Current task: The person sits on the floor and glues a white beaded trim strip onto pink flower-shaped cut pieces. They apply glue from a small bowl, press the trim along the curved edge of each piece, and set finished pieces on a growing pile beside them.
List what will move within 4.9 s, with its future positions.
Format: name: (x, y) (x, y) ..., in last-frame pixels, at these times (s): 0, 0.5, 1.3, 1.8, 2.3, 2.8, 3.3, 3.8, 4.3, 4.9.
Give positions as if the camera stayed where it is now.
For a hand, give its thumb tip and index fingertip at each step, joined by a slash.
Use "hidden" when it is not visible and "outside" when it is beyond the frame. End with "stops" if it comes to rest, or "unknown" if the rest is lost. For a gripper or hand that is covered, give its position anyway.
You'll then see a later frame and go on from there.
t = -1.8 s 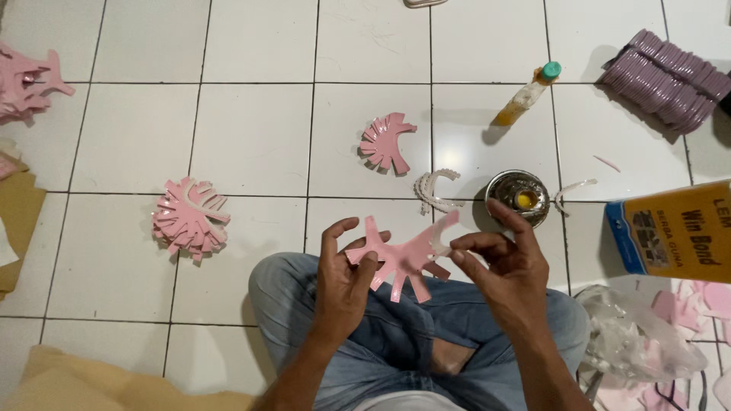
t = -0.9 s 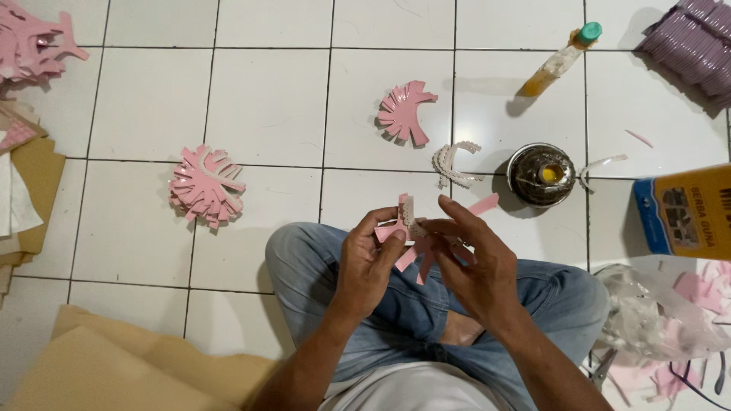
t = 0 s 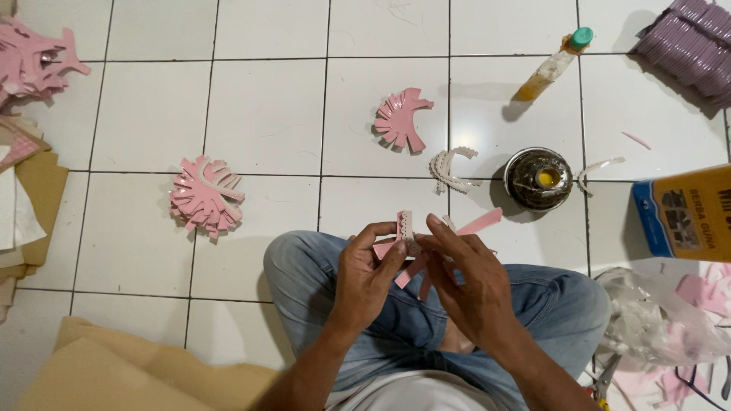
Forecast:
pink flower-shaped cut piece: (420, 258) (423, 263) (440, 286) (443, 314) (446, 318) (444, 306) (422, 295) (443, 291) (443, 287) (449, 283)
white beaded trim strip: (410, 242) (416, 244) (430, 270) (436, 294) (439, 298) (430, 286) (417, 268) (447, 275) (440, 270) (447, 267)
left hand: (403, 243)/(409, 230) (409, 248)/(413, 234) (417, 270)/(420, 255) (423, 291)/(429, 276) (427, 293)/(431, 279) (419, 280)/(424, 270) (410, 267)/(415, 257) (403, 269)/(410, 254) (427, 282)/(426, 261) (431, 277)/(429, 264)
right hand: (429, 259)/(434, 216) (435, 263)/(436, 220) (445, 265)/(478, 196) (446, 286)/(460, 206) (449, 284)/(464, 207) (460, 270)/(488, 198) (428, 289)/(434, 255) (486, 277)/(535, 209) (490, 272)/(552, 215) (506, 260)/(575, 216)

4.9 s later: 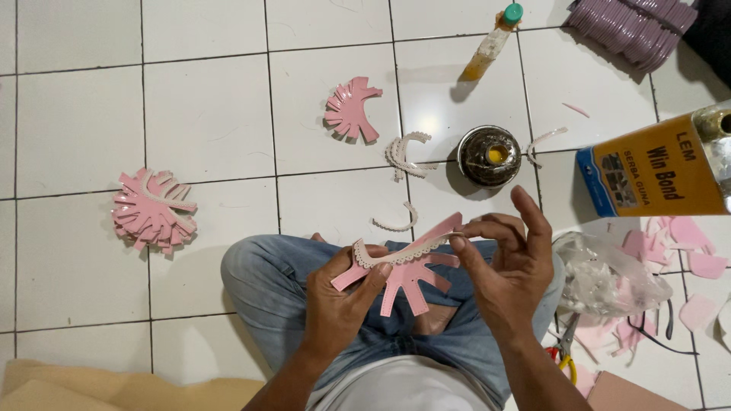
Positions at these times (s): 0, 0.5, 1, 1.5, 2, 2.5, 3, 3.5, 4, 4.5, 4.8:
pink flower-shaped cut piece: (404, 271) (409, 277) (409, 280) (407, 283) (407, 279) (411, 283) (407, 285) (405, 293) stops
white beaded trim strip: (401, 255) (407, 262) (407, 264) (407, 267) (406, 264) (417, 265) (417, 268) (413, 278) stops
left hand: (387, 267)/(384, 254) (391, 273)/(390, 261) (389, 276)/(388, 264) (386, 277)/(387, 265) (390, 274)/(387, 261) (398, 275)/(398, 269) (382, 268)/(392, 260) (367, 269)/(384, 259) (383, 280)/(386, 274) (393, 284)/(390, 275) (393, 280)/(389, 284)
right hand: (456, 241)/(515, 190) (456, 235)/(506, 188) (460, 236)/(505, 189) (460, 242)/(494, 191) (444, 258)/(466, 199) (421, 269)/(456, 205) (421, 268)/(465, 201) (420, 277)/(457, 205) (422, 278)/(465, 207) stops

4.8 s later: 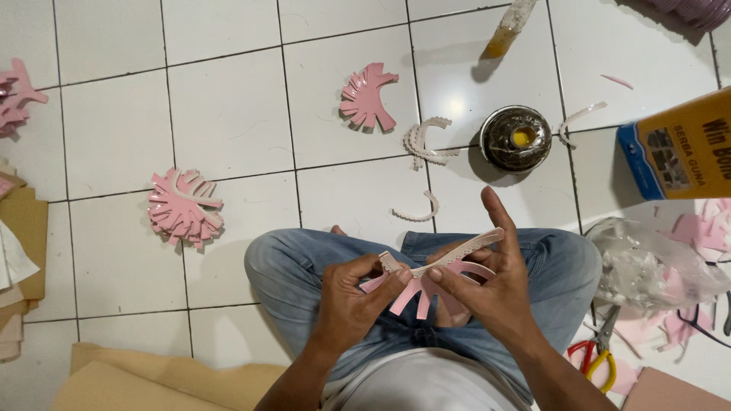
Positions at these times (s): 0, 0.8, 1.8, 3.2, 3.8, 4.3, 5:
pink flower-shaped cut piece: (419, 285) (420, 284) (422, 280) (427, 291) (436, 294) (433, 292) (435, 299)
white beaded trim strip: (428, 268) (429, 267) (430, 261) (426, 275) (436, 261) (439, 257) (443, 261)
left hand: (407, 273)/(404, 277) (388, 261)/(390, 261) (415, 271)/(414, 271) (406, 281)/(407, 283) (439, 266)/(436, 258) (436, 257)/(432, 248) (443, 269)/(438, 263)
right hand: (436, 270)/(488, 193) (435, 271)/(484, 192) (433, 264)/(478, 194) (473, 252)/(510, 189) (458, 254)/(526, 209) (451, 258)/(498, 201) (461, 253)/(495, 192)

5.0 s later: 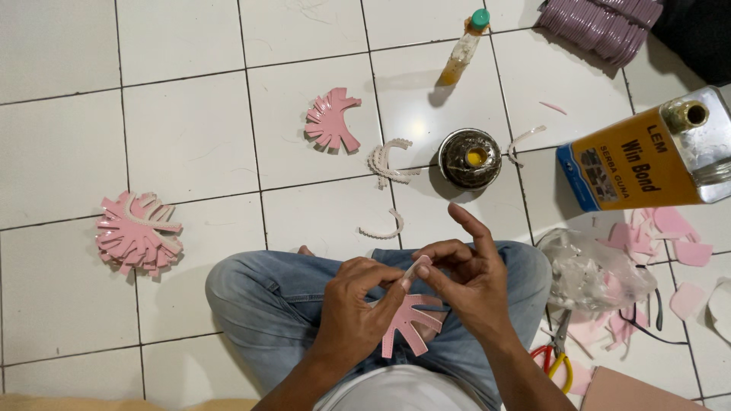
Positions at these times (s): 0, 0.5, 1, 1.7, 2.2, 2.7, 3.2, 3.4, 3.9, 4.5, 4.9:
pink flower-shaped cut piece: (401, 314) (393, 304) (384, 294) (374, 297) (379, 290) (386, 294) (391, 299) (385, 302) (377, 324) (375, 359) (378, 380)
white beaded trim strip: (407, 276) (385, 292) (386, 278) (371, 271) (375, 260) (377, 262) (382, 272) (375, 271) (378, 300) (382, 339) (387, 364)
left hand: (407, 284)/(402, 278) (379, 299)/(335, 245) (373, 285)/(374, 287) (367, 274)/(368, 277) (360, 268)/(362, 270) (363, 273)/(367, 275) (367, 276)/(368, 276) (361, 271)/(365, 270) (372, 292)/(372, 297) (361, 329)/(360, 341) (362, 341)/(365, 349)
right hand: (424, 267)/(451, 209) (434, 263)/(448, 214) (435, 261)/(476, 208) (390, 282)/(403, 212) (379, 271)/(399, 202) (380, 268)/(401, 204) (389, 255)/(412, 192) (390, 280)/(410, 201) (401, 319)/(402, 251) (435, 362)/(446, 283) (449, 381)/(453, 297)

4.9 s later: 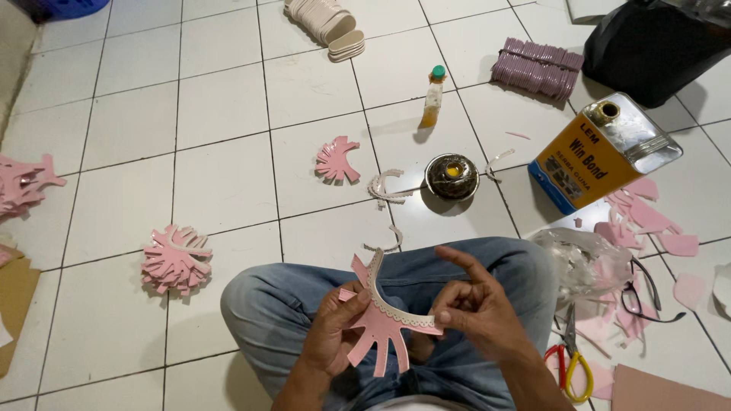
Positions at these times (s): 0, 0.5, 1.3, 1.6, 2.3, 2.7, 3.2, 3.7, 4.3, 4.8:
pink flower-shaped cut piece: (378, 322) (392, 271) (388, 266) (386, 261) (384, 265) (392, 268) (392, 270) (394, 275) (400, 275) (383, 277)
white beaded trim strip: (385, 307) (390, 255) (384, 252) (383, 247) (381, 250) (391, 255) (390, 256) (394, 261) (400, 263) (379, 263)
left hand: (363, 290)/(366, 298) (346, 261)/(362, 256) (346, 223)/(353, 221) (356, 217)/(362, 225) (353, 223)/(360, 230) (347, 211)/(355, 213) (360, 223)/(362, 232) (369, 230)/(370, 241) (367, 235)/(366, 229) (324, 224)/(346, 229)
right hand: (438, 310)/(437, 247) (417, 257)/(442, 213) (404, 233)/(427, 195) (401, 221)/(420, 188) (415, 208)/(417, 188) (402, 209)/(419, 175) (400, 210)/(418, 180) (417, 198)/(435, 171) (426, 203)/(439, 168) (384, 233)/(393, 202)

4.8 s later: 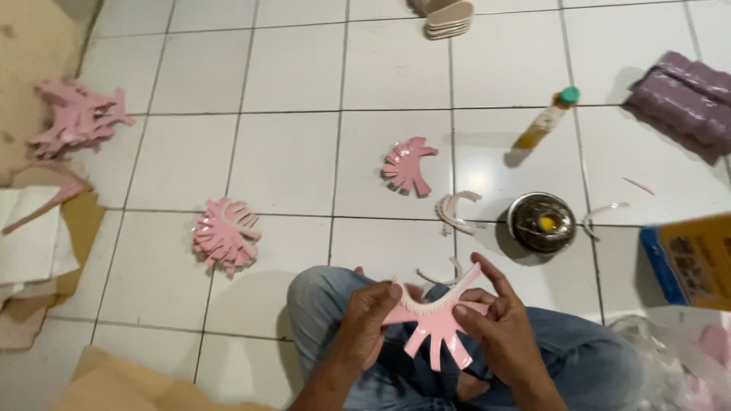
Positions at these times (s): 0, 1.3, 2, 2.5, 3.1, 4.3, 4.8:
pink flower-shaped cut piece: (435, 322) (227, 235) stops
white beaded trim strip: (434, 306) (238, 230) stops
pink flower-shaped cut piece: (409, 167) (409, 167) (409, 167) (409, 167) (395, 236) (381, 291) (400, 289)
left hand: (395, 288)/(417, 295) (398, 271)/(412, 260) (375, 221)/(379, 232) (384, 224)/(386, 227) (370, 212)/(362, 199) (369, 272)/(370, 257) (386, 267)/(387, 253)
right hand: (458, 307)/(475, 260) (403, 297)/(427, 248) (457, 235)/(481, 206) (420, 193)/(432, 165) (429, 249)/(445, 211) (521, 240)/(541, 224) (521, 248)/(536, 234)

